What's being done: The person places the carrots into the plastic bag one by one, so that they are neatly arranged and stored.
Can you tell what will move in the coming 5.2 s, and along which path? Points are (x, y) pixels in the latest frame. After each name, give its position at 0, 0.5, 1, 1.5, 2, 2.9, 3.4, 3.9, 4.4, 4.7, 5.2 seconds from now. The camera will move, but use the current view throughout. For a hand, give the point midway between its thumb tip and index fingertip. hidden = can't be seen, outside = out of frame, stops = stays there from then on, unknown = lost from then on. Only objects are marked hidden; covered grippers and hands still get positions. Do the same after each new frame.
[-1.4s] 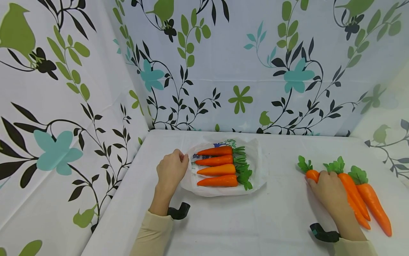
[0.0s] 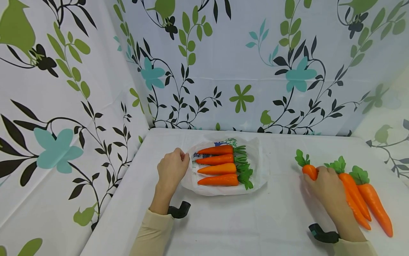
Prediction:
orange toy carrot with green leaves: (311, 172) (307, 171) (304, 170) (300, 169) (298, 169) (291, 167) (281, 163) (267, 158) (249, 157) (237, 157) (224, 155)
right hand: (308, 175) (304, 173) (300, 172) (297, 172) (294, 172) (287, 169) (277, 165) (263, 159) (244, 158) (234, 159) (221, 156)

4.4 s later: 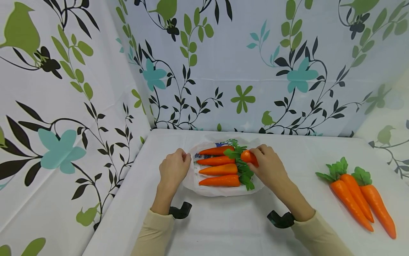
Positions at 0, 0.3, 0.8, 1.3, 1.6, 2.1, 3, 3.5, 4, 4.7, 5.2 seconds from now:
orange toy carrot with green leaves: (250, 157) (239, 158) (226, 155) (218, 153) (216, 152) (211, 152) (208, 153) (208, 154) (213, 153) stops
right hand: (245, 159) (235, 159) (222, 157) (215, 153) (212, 152) (207, 152) (204, 153) (205, 156) (207, 157) (226, 161) (243, 161)

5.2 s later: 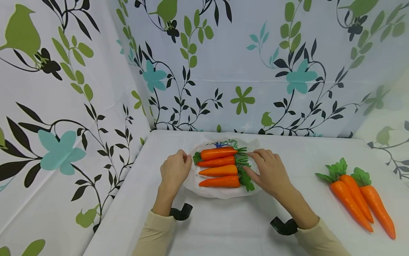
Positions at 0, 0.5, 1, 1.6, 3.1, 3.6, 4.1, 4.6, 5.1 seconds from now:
orange toy carrot with green leaves: (345, 197) (345, 197) (345, 197) (345, 197) (338, 187) (336, 187) (336, 187) (332, 185) (327, 181)
right hand: (243, 162) (260, 160) (278, 159) (301, 165) (334, 185) (334, 186) (333, 188) (328, 184) (322, 180)

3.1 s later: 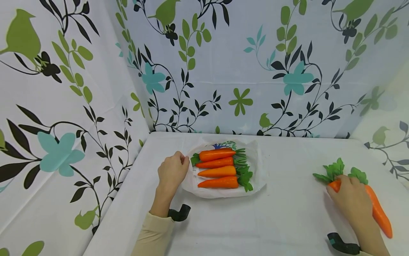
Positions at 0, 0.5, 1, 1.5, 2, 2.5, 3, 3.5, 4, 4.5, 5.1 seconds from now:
orange toy carrot with green leaves: (335, 186) (334, 187) (333, 187) (330, 184) (325, 181) (319, 175) (310, 168) (296, 161) (281, 156) (264, 153) (243, 155)
right hand: (331, 185) (332, 186) (331, 188) (325, 184) (320, 181) (314, 176) (305, 168) (291, 161) (275, 156) (259, 153) (237, 157)

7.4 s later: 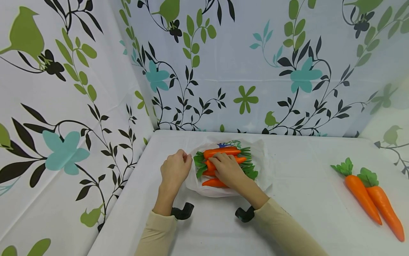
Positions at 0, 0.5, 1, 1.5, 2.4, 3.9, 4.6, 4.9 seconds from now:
right hand: (209, 166) (210, 166) (214, 166) (220, 167) (239, 166) (291, 158) (319, 161) (331, 165)

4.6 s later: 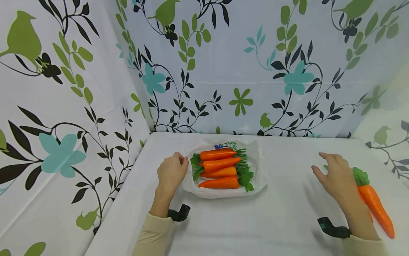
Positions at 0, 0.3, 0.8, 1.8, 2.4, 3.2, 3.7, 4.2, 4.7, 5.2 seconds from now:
orange toy carrot with green leaves: (369, 213) (369, 213) (369, 213) (344, 181) (340, 181) (326, 172) (316, 168) (303, 166) (288, 163) (273, 161)
right hand: (312, 161) (324, 164) (334, 171) (343, 181) (340, 181) (323, 174) (311, 168) (298, 166) (284, 163) (269, 162)

